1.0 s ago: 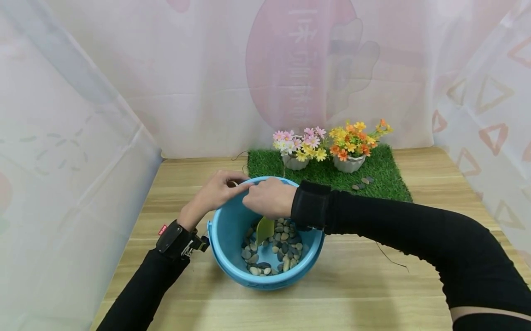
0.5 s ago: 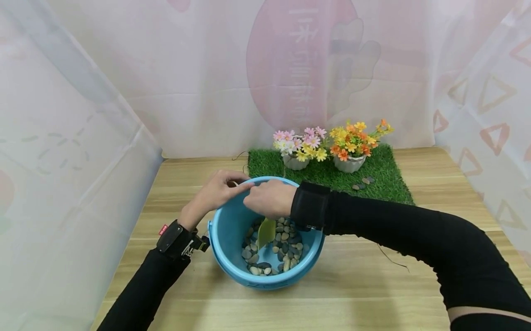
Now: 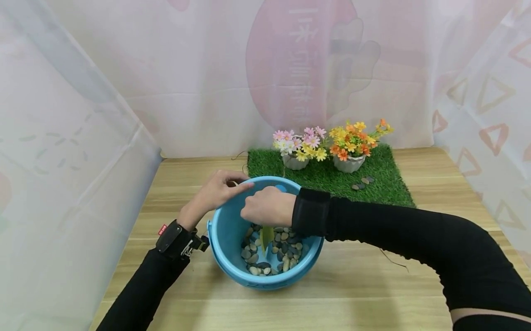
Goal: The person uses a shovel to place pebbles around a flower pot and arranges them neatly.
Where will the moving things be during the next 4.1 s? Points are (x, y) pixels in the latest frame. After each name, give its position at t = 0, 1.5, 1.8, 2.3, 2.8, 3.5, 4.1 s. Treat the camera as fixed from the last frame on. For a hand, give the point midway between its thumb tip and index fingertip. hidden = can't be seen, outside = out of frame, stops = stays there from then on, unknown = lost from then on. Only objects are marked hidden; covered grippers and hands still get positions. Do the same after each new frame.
yellow toy shovel: (267, 231) (278, 229) (281, 232) (277, 237) stops
right hand: (249, 217) (271, 219) (275, 224) (273, 229) stops

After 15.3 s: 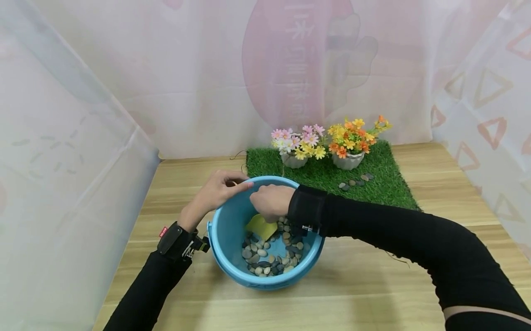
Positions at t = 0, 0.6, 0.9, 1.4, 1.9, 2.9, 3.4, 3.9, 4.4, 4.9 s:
yellow toy shovel: (266, 222) (275, 229) (275, 232) (273, 237) (274, 238) (269, 231) (268, 222) (279, 231) (279, 234) (274, 236)
right hand: (254, 212) (270, 223) (273, 226) (271, 230) (274, 233) (268, 226) (263, 216) (272, 224) (277, 225) (271, 228)

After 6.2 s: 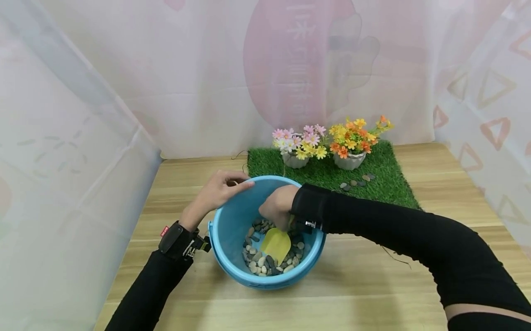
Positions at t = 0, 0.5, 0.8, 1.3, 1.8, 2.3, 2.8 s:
small scoop of dark and tan pebbles: (272, 265) (271, 269) (265, 268) (258, 266) (252, 262) (249, 253) hidden

